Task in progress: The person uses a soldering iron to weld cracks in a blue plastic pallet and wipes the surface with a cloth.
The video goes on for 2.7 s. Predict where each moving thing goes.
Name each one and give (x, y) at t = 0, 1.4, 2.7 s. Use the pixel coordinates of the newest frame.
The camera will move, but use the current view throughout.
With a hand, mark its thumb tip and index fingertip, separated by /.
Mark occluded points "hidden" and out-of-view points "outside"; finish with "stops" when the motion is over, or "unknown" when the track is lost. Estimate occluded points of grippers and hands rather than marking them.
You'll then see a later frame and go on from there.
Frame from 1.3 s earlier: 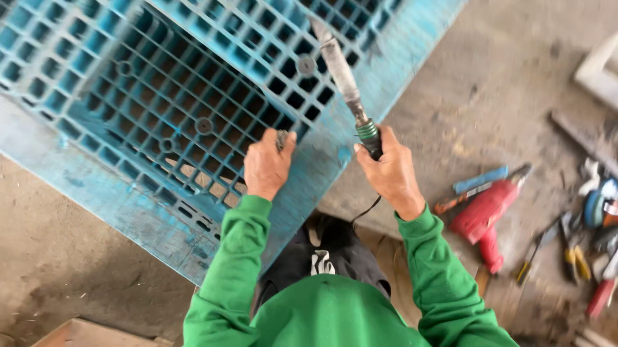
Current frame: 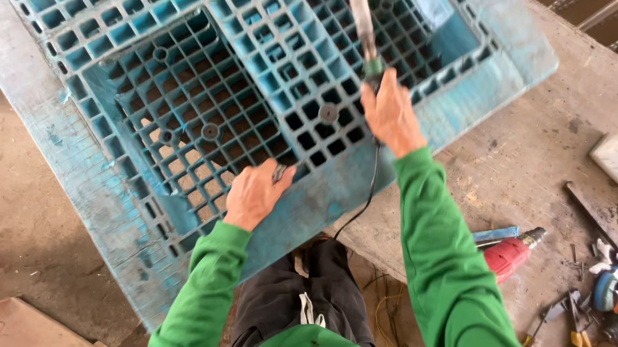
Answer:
blue plastic pallet: (217, 10) outside outside
soldering iron with green and black handle: (369, 50) (345, 87) (357, 183)
small gray cloth wad: (279, 173) hidden (201, 133)
left hand: (294, 171)/(271, 180) (228, 43)/(250, 46) (209, 126)/(201, 120)
right hand: (365, 89)/(383, 79) (342, 115)/(357, 106) (358, 236)/(368, 221)

